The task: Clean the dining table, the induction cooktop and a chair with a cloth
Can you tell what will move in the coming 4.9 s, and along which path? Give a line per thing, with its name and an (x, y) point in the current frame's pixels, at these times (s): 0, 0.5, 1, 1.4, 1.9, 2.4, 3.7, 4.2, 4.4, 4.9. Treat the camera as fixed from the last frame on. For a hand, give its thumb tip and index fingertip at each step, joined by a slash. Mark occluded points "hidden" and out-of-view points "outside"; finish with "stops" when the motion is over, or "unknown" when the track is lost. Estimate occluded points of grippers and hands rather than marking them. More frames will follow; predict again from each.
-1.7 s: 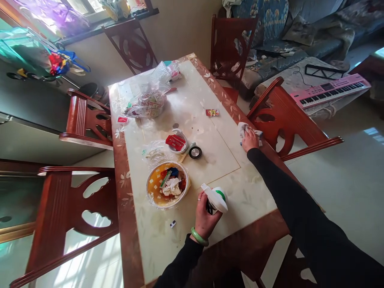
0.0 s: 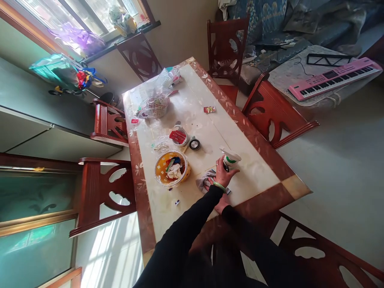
grey-white cleaning cloth: hidden hidden hidden (212, 182) (216, 185) (208, 185) (194, 172) (191, 180) (201, 196) (207, 198)
black tape roll: (194, 144) (194, 144) (194, 144) (194, 143) (214, 155) stops
orange paper bowl of scraps: (172, 169) (172, 169) (172, 169) (172, 169) (172, 169) (172, 169) (153, 241) (153, 239) stops
left hand: (237, 169)/(226, 156) (228, 165)/(219, 164) (226, 166)/(218, 160) (199, 150)/(199, 140) (213, 162)/(214, 149) (167, 187)/(168, 192) (145, 264)/(141, 257) unknown

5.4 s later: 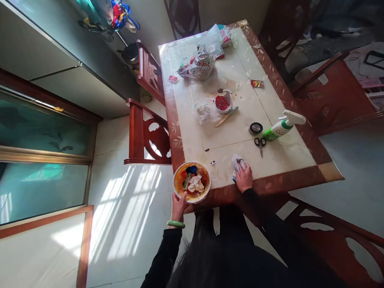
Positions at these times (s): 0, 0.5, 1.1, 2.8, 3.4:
grey-white cleaning cloth: (238, 166) (229, 175) (233, 182) hidden hidden
right hand: (240, 173)/(240, 164) (227, 180)/(230, 171) (231, 187)/(232, 177) unknown

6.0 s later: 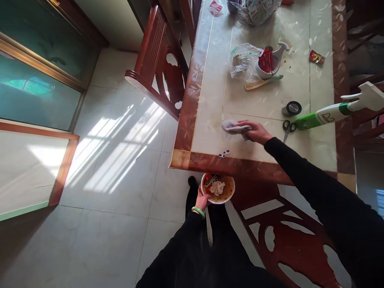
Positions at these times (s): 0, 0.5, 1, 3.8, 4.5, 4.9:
grey-white cleaning cloth: (235, 128) (227, 145) (219, 145) (249, 161) (253, 163) (245, 140)
right hand: (245, 133)/(236, 127) (237, 150)/(225, 144) (227, 147)/(217, 148) (247, 170)/(245, 163) (254, 168)/(251, 163) (247, 149)/(244, 143)

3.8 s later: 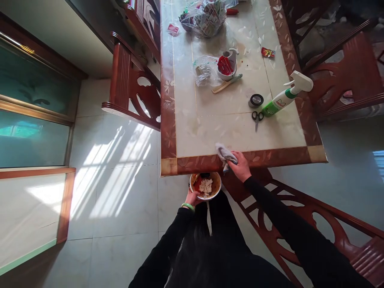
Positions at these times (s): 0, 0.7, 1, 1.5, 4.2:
grey-white cleaning cloth: (226, 155) (234, 156) (222, 137) (229, 154) (221, 128)
orange paper bowl of scraps: (205, 185) (207, 186) (207, 185) (207, 185) (185, 190)
left hand: (203, 193)/(198, 183) (204, 193)/(199, 183) (204, 193)/(199, 184) (204, 193)/(198, 184) (182, 200)/(177, 193)
right hand: (226, 163)/(224, 157) (235, 160)/(232, 156) (226, 145)/(222, 140) (231, 156)/(226, 150) (221, 138)/(218, 130)

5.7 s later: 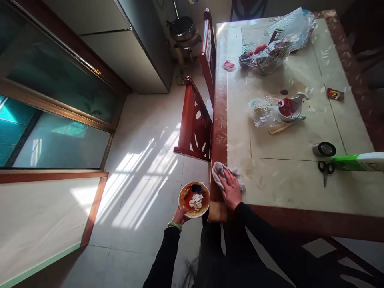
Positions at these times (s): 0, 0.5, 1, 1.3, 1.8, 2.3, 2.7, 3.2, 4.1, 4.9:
grey-white cleaning cloth: (226, 176) (222, 133) (239, 164) (236, 126) (237, 122) (233, 122) (226, 123) stops
orange paper bowl of scraps: hidden (172, 179) (184, 113) (193, 60) (228, 56) (246, 63) stops
small clear plastic bag: (264, 111) (264, 111) (264, 111) (264, 111) (264, 111) (264, 111) (262, 108) (263, 108) (256, 79) (242, 81)
right hand: (223, 185)/(218, 170) (218, 141)/(221, 131) (234, 161)/(245, 158) (229, 129)/(236, 121) (229, 127)/(238, 121) (225, 123)/(232, 122) (271, 109)/(270, 113) (269, 118)/(271, 122) (260, 77)/(257, 85) (252, 72)/(246, 82)

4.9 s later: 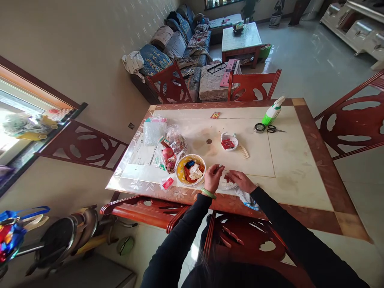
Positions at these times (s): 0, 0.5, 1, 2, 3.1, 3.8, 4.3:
small clear plastic bag: (227, 182) (227, 189) (229, 188) (228, 184) (230, 190) (228, 188) (226, 187)
left hand: (223, 167)/(223, 169) (228, 172)/(232, 174) (228, 172)/(230, 161) (218, 174)/(220, 177) (234, 183)/(232, 185) (221, 176)/(224, 176) (222, 182)/(225, 183)
right hand: (227, 174)/(226, 177) (224, 183)/(228, 186) (222, 173)/(224, 179) (232, 174)/(237, 177) (235, 178)/(229, 180) (229, 178)/(226, 181) (221, 182)/(223, 183)

